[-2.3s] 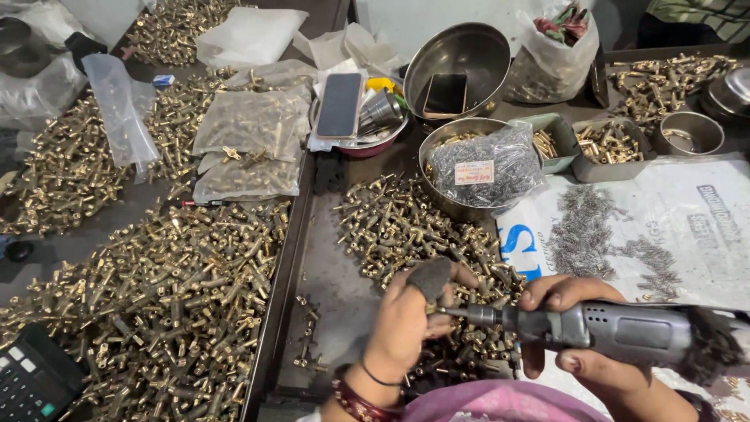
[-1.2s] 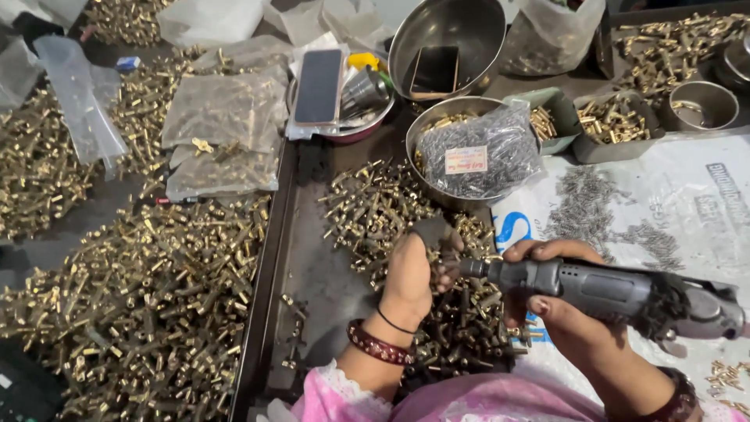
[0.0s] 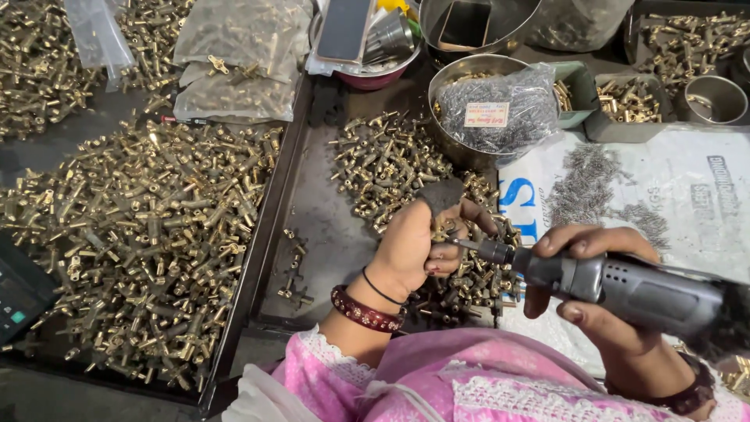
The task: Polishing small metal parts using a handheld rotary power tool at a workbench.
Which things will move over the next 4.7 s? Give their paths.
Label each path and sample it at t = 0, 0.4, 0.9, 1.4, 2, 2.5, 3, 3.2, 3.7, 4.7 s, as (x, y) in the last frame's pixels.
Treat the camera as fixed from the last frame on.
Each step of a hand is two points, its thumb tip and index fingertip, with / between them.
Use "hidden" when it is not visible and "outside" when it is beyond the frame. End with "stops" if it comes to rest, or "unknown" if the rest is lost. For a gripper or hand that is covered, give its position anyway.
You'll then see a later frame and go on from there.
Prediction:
gray handheld rotary tool: (633, 293) (609, 363) (613, 368) (616, 344) (610, 289) (611, 325) (612, 357) (599, 374) (619, 324) (598, 268)
small brass cross fitting: hidden hidden hidden hidden (428, 229) (423, 255) (423, 261) (425, 265) hidden hidden
left hand: (448, 183)/(486, 228) (467, 210)/(491, 253) (388, 218)/(399, 229) (409, 189)/(408, 170) (417, 207)/(428, 205) (425, 214)/(448, 251) (430, 218)/(464, 255) (437, 226)/(466, 257) (298, 198)/(291, 209) (433, 209)/(439, 229)
right hand: (569, 309)/(579, 252) (574, 350)/(545, 336) (556, 359)/(547, 330) (544, 342)/(558, 306) (539, 298)/(558, 249) (538, 337)/(550, 282) (531, 368)/(546, 318) (515, 375)/(541, 344) (541, 336)/(559, 288) (531, 290)/(542, 237)

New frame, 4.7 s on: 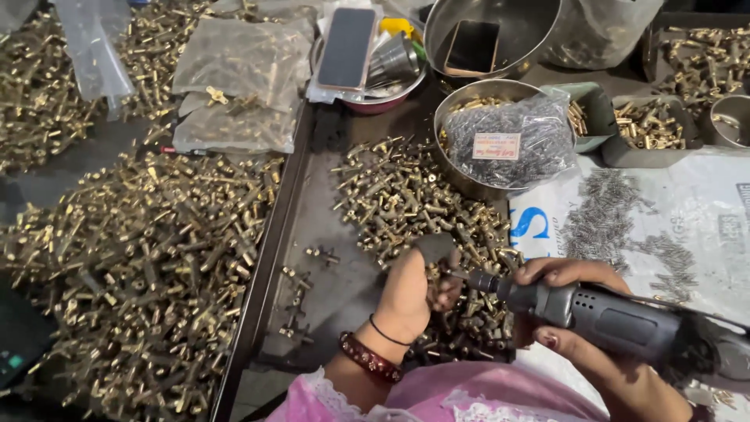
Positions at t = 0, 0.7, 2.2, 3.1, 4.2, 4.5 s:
gray handheld rotary tool: (615, 322) (630, 352) (609, 359) (581, 335) (569, 350) (570, 344)
small brass cross fitting: (437, 273) (434, 308) hidden hidden hidden hidden
small bunch of brass fittings: (301, 277) (301, 277) (303, 255) (363, 264) (244, 240) hidden
left hand: (440, 242)/(446, 263) (418, 252)/(452, 281) (294, 257)/(286, 233) (331, 251)/(360, 237) (235, 239)/(234, 213) (281, 248)/(281, 214)
right hand: (542, 341)/(553, 283) (577, 366)/(573, 303) (552, 375)/(555, 318) (526, 357)/(525, 303) (510, 367)/(510, 320) (514, 360)/(515, 313)

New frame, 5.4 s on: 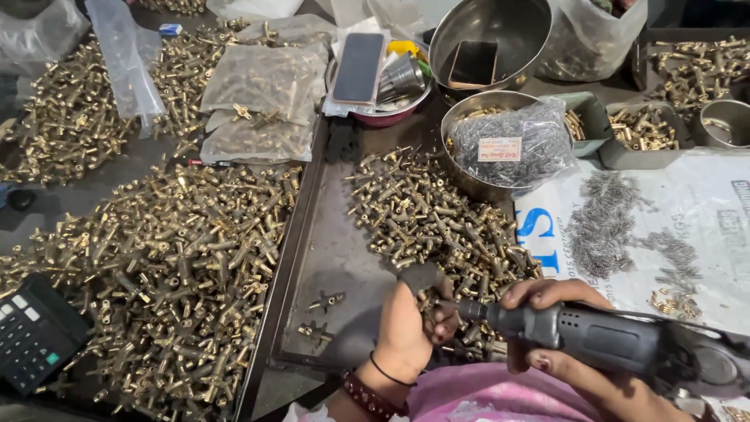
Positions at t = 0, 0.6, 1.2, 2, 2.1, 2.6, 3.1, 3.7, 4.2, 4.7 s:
gray handheld rotary tool: (604, 336) (607, 380) (611, 401) (591, 356) (590, 347) (570, 352) (597, 379) outside outside outside
small brass cross fitting: (431, 301) (431, 303) (439, 315) hidden hidden hidden hidden hidden hidden hidden
small brass cross fitting: hidden hidden hidden hidden hidden hidden (374, 279) (434, 342) (438, 348) hidden
left hand: (422, 267)/(439, 295) (420, 259)/(453, 288) (432, 277)/(456, 289) (343, 227)/(336, 217) (328, 231)/(327, 218) (343, 223)/(330, 210) (374, 270)/(379, 261) (429, 297)/(453, 340) (438, 304)/(458, 333) (315, 265)/(312, 272)
right hand: (535, 362)/(537, 306) (537, 397)/(543, 342) (526, 412)/(539, 366) (528, 371)/(535, 331) (525, 359)/(531, 319) (512, 368)/(511, 329) (522, 393)/(532, 342) outside/(550, 394) outside outside/(602, 406)

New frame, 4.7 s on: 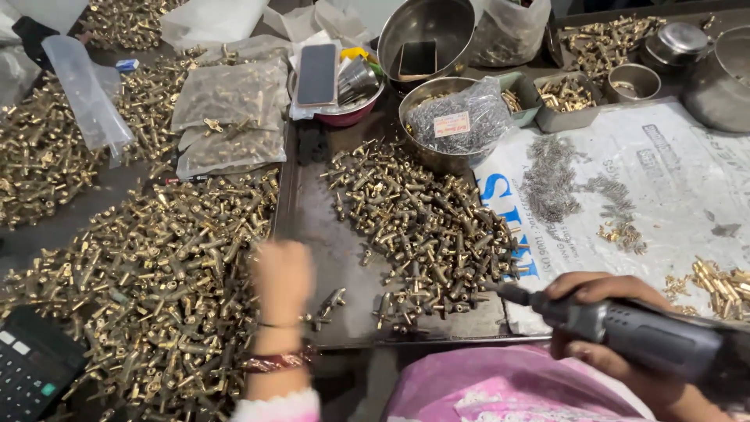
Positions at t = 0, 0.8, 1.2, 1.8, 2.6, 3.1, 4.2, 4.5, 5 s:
gray handheld rotary tool: (639, 333) (611, 277) (593, 270) (666, 300) (480, 349) (626, 319) (557, 254) (560, 280) (570, 270)
small brass cross fitting: hidden (379, 267) (425, 258) (453, 246) (391, 258) hidden hidden hidden hidden
left hand: (306, 252)/(303, 260) (368, 245)/(377, 246) (411, 227)/(437, 250) (442, 205)/(462, 224) (393, 229)/(410, 249) (349, 216)/(349, 194) (411, 206)/(430, 225) (403, 203)/(433, 237) (405, 200)/(429, 212)
right hand: (572, 351)/(582, 303) (549, 304)/(551, 256) (531, 298)/(529, 247) (620, 313)/(599, 285) (479, 374)/(444, 333) (598, 340)/(581, 276) (499, 278)/(506, 231) (498, 298)/(505, 253) (505, 289)/(517, 240)

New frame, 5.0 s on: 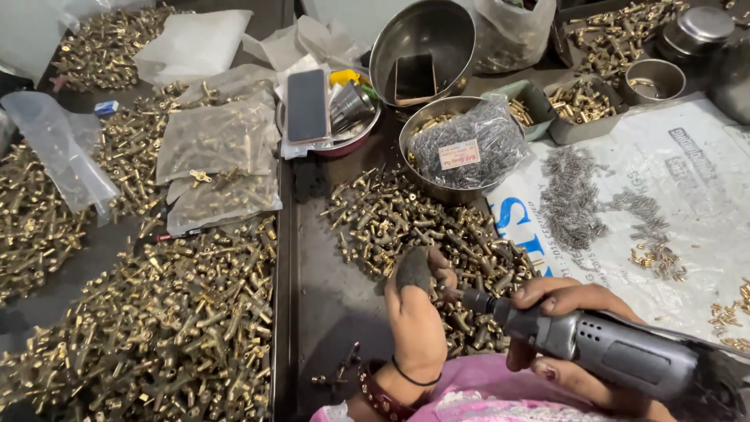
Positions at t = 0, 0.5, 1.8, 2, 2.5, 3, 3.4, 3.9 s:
gray handheld rotary tool: (615, 349) (634, 339) (608, 337) (621, 338) outside (561, 410) (562, 413) outside
small brass cross fitting: hidden hidden (433, 301) (437, 302) (445, 311) (441, 317) (443, 320) (437, 323)
left hand: (415, 256)/(443, 267) (304, 282)/(309, 289) (430, 266)/(448, 291) (426, 260)/(458, 294) (457, 275)/(474, 303) (461, 282)/(474, 312) (462, 283)/(475, 317) (448, 290)/(469, 315)
right hand: (540, 366)/(550, 313) (558, 351)/(568, 302) (543, 359)/(542, 305) (563, 364)/(556, 307) outside/(555, 411) outside outside outside

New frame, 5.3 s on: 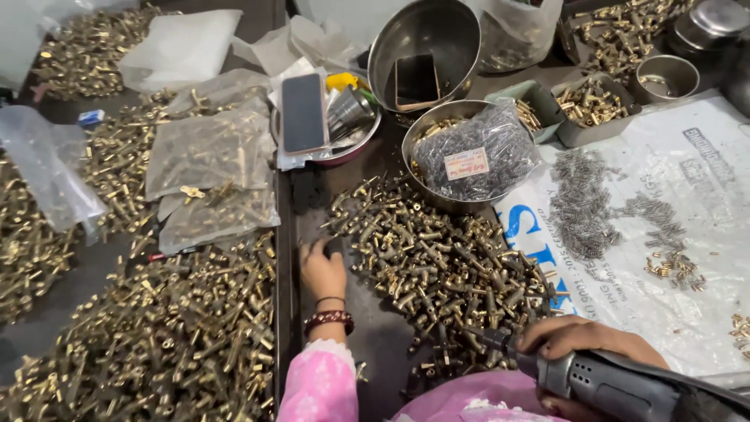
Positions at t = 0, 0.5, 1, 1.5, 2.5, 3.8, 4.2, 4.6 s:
gray handheld rotary tool: (609, 384) (618, 364) outside outside outside outside outside outside
small brass cross fitting: hidden (435, 314) (447, 337) (459, 337) hidden hidden hidden hidden
left hand: (335, 253)/(327, 242) (422, 274)/(435, 296) (421, 288)/(462, 318) (451, 296)/(474, 323) (381, 294)/(370, 258) (439, 312)/(479, 340) (464, 329)/(492, 353) (261, 304)/(263, 313)
right hand: (547, 398)/(548, 359) (542, 386)/(546, 334) outside/(571, 386) outside outside outside/(607, 401) outside outside/(592, 406)

